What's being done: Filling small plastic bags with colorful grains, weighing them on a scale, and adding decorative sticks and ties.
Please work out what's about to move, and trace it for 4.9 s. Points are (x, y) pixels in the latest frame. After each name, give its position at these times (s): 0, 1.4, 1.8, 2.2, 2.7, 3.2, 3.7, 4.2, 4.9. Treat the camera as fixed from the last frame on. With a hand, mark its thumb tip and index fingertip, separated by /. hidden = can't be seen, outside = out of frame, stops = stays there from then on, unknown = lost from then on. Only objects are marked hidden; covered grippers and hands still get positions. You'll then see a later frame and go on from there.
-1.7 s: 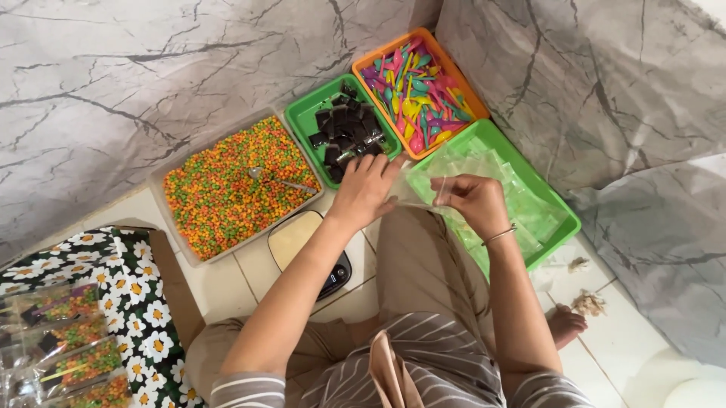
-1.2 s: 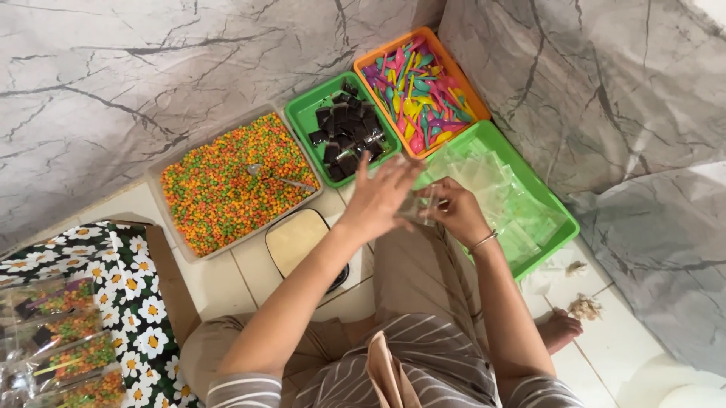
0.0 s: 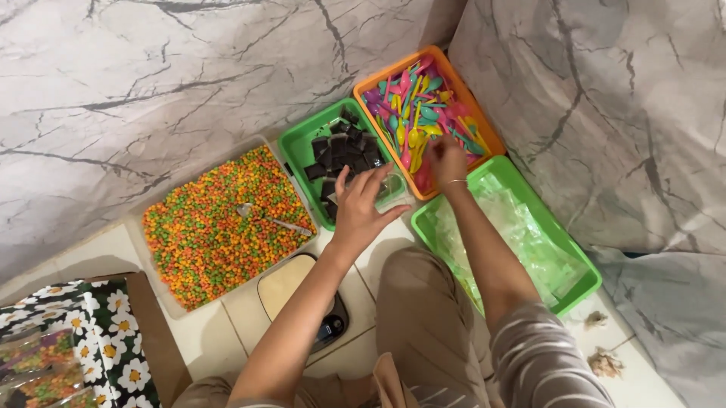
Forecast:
small clear zip bag: (388, 188) (230, 345) (223, 340) (166, 324) (139, 310) (145, 297) (195, 254) (204, 244) (133, 280)
metal spoon: (270, 219) (270, 219) (270, 219) (285, 208) (254, 210) (235, 217) (252, 203) (235, 216) (247, 256)
left hand: (412, 205)/(392, 163) (283, 374)/(207, 320) (250, 339)/(199, 318) (200, 320)/(130, 312) (171, 303)/(94, 297) (175, 296)/(106, 281) (216, 265)/(166, 235) (219, 258)/(175, 230) (147, 280)/(113, 270)
right hand: (429, 148)/(434, 146) (232, 373)/(222, 362) (240, 344)/(226, 327) (318, 223)/(320, 220) (267, 207)/(268, 203) (244, 208)/(248, 206) (273, 191)/(275, 190) (259, 202)/(257, 204) (257, 250)/(258, 249)

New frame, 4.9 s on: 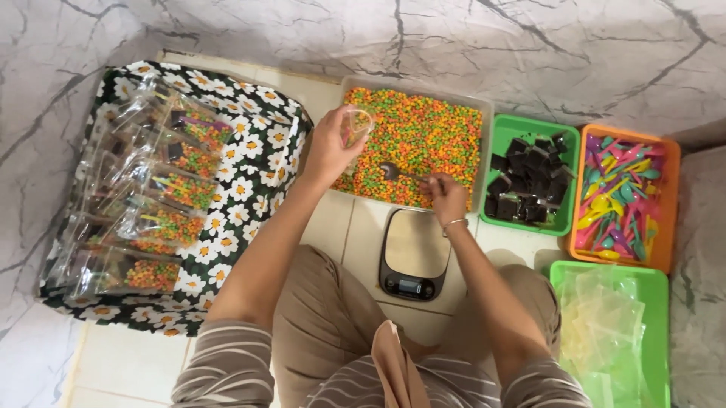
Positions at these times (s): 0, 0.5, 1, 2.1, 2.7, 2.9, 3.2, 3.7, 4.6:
small clear zip bag: (356, 127) (363, 131) (407, 134) (389, 135) (420, 139) (412, 137) (390, 125) (396, 138) (413, 136)
metal spoon: (408, 177) (413, 165) (448, 131) (444, 169) (459, 139) (468, 137) (445, 189) (458, 174) (454, 168)
left hand: (365, 136)/(351, 107) (372, 148)/(357, 109) (416, 152)/(399, 113) (401, 150)/(381, 111) (430, 157)/(409, 117) (423, 148)/(402, 114) (405, 136)/(383, 105) (410, 149)/(386, 112) (424, 146)/(405, 116)
right hand: (427, 179)/(425, 179) (446, 173)/(443, 173) (492, 147)/(483, 144) (481, 178)/(478, 177) (489, 157)/(482, 152) (499, 165)/(494, 158) (468, 195)/(467, 193) (500, 184)/(493, 185) (475, 179)/(473, 177)

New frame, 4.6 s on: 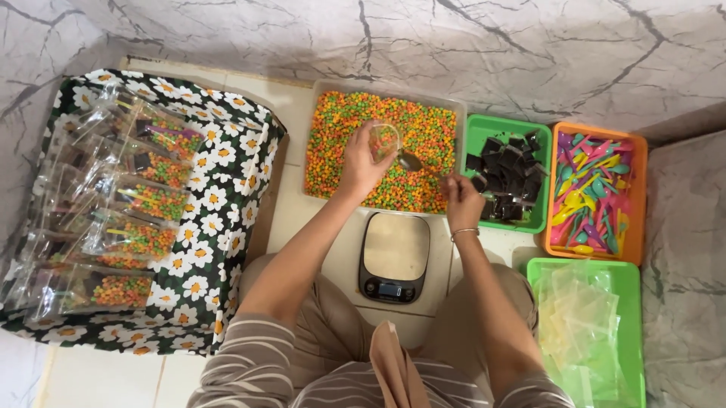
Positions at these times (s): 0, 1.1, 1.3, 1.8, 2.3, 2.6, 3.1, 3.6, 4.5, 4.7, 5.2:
small clear zip bag: (383, 141) (399, 146) (395, 147) (403, 159) (403, 164) (408, 159) (395, 174) (398, 207) (407, 202) (400, 202) (410, 215)
small pink plastic spoon: hidden hidden hidden (400, 164) (401, 170) (406, 168) (393, 180) (399, 216) (404, 218) hidden hidden
metal spoon: (427, 170) (451, 142) (432, 176) hidden hidden hidden hidden hidden hidden hidden hidden
left hand: (395, 150)/(374, 120) (416, 158)/(387, 119) (421, 157)/(385, 110) (411, 148)/(397, 142) (386, 150)/(374, 154) (397, 170)/(380, 170) (395, 183)/(386, 164) (407, 202)/(401, 201) (440, 238)/(385, 182) (437, 226)/(387, 184) (425, 243)/(388, 193)
right hand: (448, 180)/(447, 178) (480, 171)/(477, 164) (450, 185)/(454, 181) (409, 194)/(412, 195) (396, 204)/(401, 203) (399, 195)/(404, 197) (423, 195)/(425, 185) (419, 204)/(425, 181) (433, 203)/(435, 186) (419, 209)/(420, 191) (432, 201)/(432, 194)

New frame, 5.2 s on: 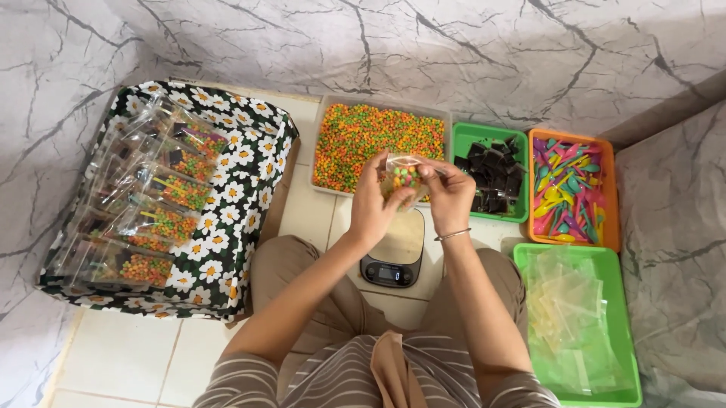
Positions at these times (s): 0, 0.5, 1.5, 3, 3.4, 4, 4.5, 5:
small clear zip bag: (404, 179) (400, 190) (396, 206) (398, 239) stops
small pink plastic spoon: hidden hidden (398, 206) (401, 235) stops
left hand: (415, 187)/(385, 152) (397, 178)/(399, 180) (408, 223)/(386, 199) (300, 233)/(300, 229) (297, 234)/(298, 220) (293, 232)/(298, 220) (293, 235)/(302, 228) (303, 240)/(308, 239)
right hand: (422, 167)/(421, 161) (416, 183)/(416, 175) (411, 194)/(412, 186) (431, 241)/(436, 238) (482, 245)/(489, 239) (489, 249)/(492, 246) (496, 247)/(498, 245) (489, 236)/(488, 249)

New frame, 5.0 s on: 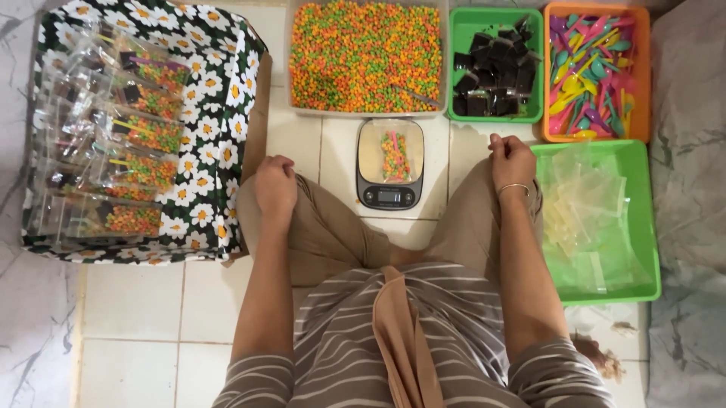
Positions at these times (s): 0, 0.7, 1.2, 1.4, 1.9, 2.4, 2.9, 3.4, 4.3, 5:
small clear zip bag: (394, 154) (394, 159) (402, 149) (411, 144) (416, 145) (413, 144) (439, 125) (460, 43) (449, 49) (452, 39)
small pink plastic spoon: (395, 148) (395, 150) (405, 143) (414, 141) hidden hidden hidden hidden hidden hidden
small dark chocolate packet: hidden hidden hidden hidden hidden hidden hidden hidden (500, 42) (522, 30)
left hand: (286, 169)/(291, 168) (379, 140)/(371, 144) (390, 137)/(384, 138) (401, 135)/(392, 135) (416, 138)/(404, 138) (404, 133)/(395, 134) (464, 153)/(425, 90) (481, 82)/(440, 17) (472, 25)/(469, 26) (522, 36)/(515, 32)
right hand: (494, 136)/(493, 150) (491, 138)/(485, 156) (476, 138)/(477, 142) (443, 144)/(450, 126) (439, 137)/(445, 130) (437, 146)/(443, 136) (444, 150)/(454, 135) (510, 62)/(513, 61) (503, 57)/(503, 47) (524, 52)/(535, 32)

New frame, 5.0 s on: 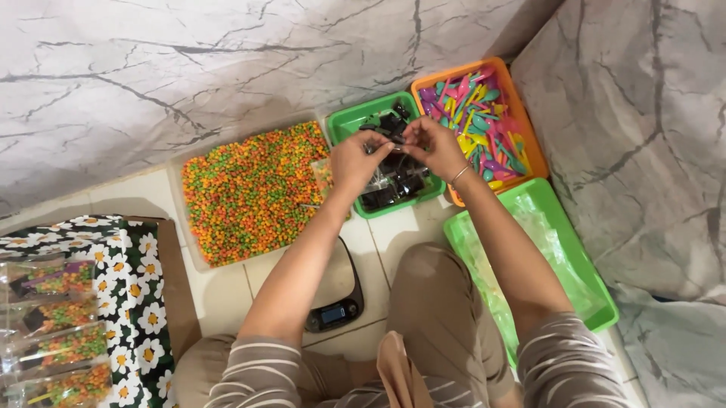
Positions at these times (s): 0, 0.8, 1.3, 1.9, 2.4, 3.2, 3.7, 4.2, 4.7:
small clear zip bag: (326, 179) (378, 187) (383, 193) (389, 204) (392, 209) (397, 218) (379, 237) (372, 225) (379, 234)
small dark chocolate packet: (392, 138) (390, 161) (397, 171) (403, 178) (414, 178) (418, 193) (406, 195) (391, 191) (400, 189)
white tissue: hidden hidden (560, 367) (560, 367) (573, 365) (552, 286) (429, 244) (478, 227) (419, 240)
left hand: (391, 150)/(385, 145) (393, 161)/(390, 157) (397, 168)/(393, 166) (405, 175)/(402, 173) (410, 180)/(407, 175) (427, 195)/(424, 191) (417, 202)/(416, 197) (399, 191)/(396, 187) (413, 187)/(411, 180)
right hand: (404, 151)/(406, 133) (527, 241)/(533, 234) (596, 304)/(602, 300) (566, 322)/(568, 318) (610, 364)/(614, 357) (568, 270)/(571, 259) (423, 210)/(429, 194) (470, 192)/(476, 178) (413, 206)/(426, 146)

